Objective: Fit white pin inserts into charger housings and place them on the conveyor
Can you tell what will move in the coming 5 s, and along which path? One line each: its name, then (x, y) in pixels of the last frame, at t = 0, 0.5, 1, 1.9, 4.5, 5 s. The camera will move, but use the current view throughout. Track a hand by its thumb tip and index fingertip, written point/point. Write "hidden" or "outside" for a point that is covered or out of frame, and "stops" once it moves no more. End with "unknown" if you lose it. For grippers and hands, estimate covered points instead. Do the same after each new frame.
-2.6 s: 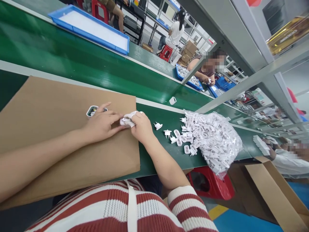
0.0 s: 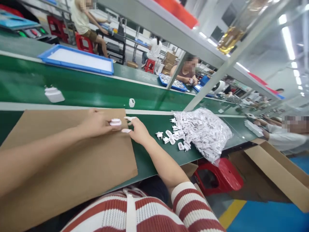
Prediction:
white charger housing: (115, 124) (100, 112) (82, 98) (82, 98) hidden hidden
white charger housing: hidden hidden (96, 129) (103, 138) hidden (59, 93)
white pin insert: (115, 121) (99, 108) (80, 94) (80, 94) hidden hidden
white pin insert: hidden hidden (129, 123) (103, 130) hidden (56, 89)
white pin insert: hidden hidden hidden hidden (171, 125) (117, 124)

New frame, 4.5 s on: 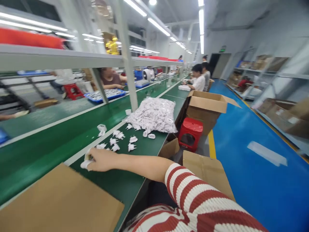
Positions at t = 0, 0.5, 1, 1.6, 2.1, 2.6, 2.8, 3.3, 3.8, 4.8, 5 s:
white charger housing: (101, 128) (101, 128) (101, 128) (101, 128) (101, 128) (101, 128) (101, 128) (101, 128) (1, 197) (29, 226) (26, 229)
white pin insert: (86, 164) outside outside outside outside outside outside hidden hidden hidden hidden
white pin insert: hidden hidden hidden hidden hidden hidden hidden (73, 172) (69, 182) (39, 210) outside
white pin insert: (101, 133) (101, 133) (101, 133) (101, 133) (101, 133) (101, 133) (101, 133) (59, 175) hidden hidden hidden
right hand: (86, 169)/(89, 164) (71, 196)/(71, 187) (65, 199)/(60, 196) (70, 198)/(62, 198) (79, 199)/(62, 209) (73, 193)/(65, 191) (97, 161)/(96, 155) (98, 160)/(93, 159) (97, 171)/(90, 170) (80, 187)/(77, 183) (70, 197)/(62, 196)

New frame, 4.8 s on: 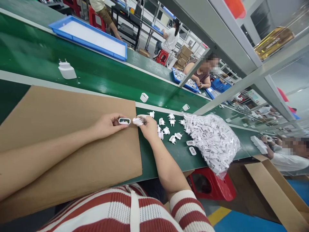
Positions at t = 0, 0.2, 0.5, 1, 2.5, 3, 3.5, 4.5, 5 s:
white charger housing: (124, 121) (123, 121) (124, 122) (126, 122) (77, 81) (77, 81) (77, 81) hidden hidden
white charger housing: (144, 97) (144, 97) (144, 97) (144, 97) (111, 88) (135, 123) (132, 122) hidden hidden
white charger housing: (186, 107) (186, 107) (186, 107) (186, 107) (186, 107) (186, 107) (186, 107) (186, 107) (196, 118)
white pin insert: (138, 121) (127, 121) (127, 120) (130, 119) hidden (92, 86) (92, 86) hidden hidden
white pin insert: hidden hidden hidden hidden (148, 123) (139, 117) (132, 121) hidden hidden
left hand: (128, 126)/(127, 121) (129, 126)/(128, 122) (128, 126)/(127, 122) (128, 126)/(124, 125) (116, 94)/(111, 92) (135, 126)/(133, 121) (134, 126)/(132, 121) unknown
right hand: (134, 121)/(135, 117) (130, 122)/(128, 116) (131, 122)/(123, 117) (131, 122)/(124, 118) (152, 126)/(148, 121) (138, 116)/(140, 114) (137, 123)/(131, 119) (157, 114)/(161, 109) (144, 114)/(147, 115)

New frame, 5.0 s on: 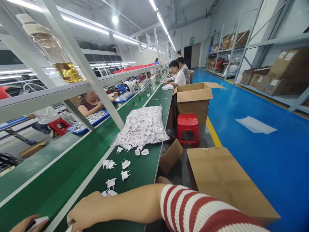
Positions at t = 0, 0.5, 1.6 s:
white charger housing: (53, 230) outside outside
white pin insert: (70, 229) (76, 227) outside
right hand: outside/(77, 227) (78, 231)/(74, 228) outside

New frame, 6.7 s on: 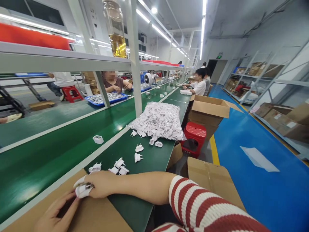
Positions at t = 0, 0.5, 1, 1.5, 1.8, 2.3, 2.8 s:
white charger housing: (98, 139) (98, 139) (98, 139) (63, 176) outside outside outside
white pin insert: (83, 191) (84, 191) (87, 208) (85, 204) (91, 189) (81, 207) (75, 220)
left hand: (78, 199)/(82, 194) (76, 206)/(83, 191) (74, 169)/(76, 155) (76, 167)/(71, 165) (78, 225)/(79, 215) (82, 227)/(79, 215) (85, 225)/(82, 216)
right hand: (85, 196)/(79, 190) (81, 200)/(79, 188) (84, 218)/(81, 210) (76, 204)/(78, 192) (89, 193)/(85, 188) (73, 215)/(77, 203) (68, 223)/(72, 213)

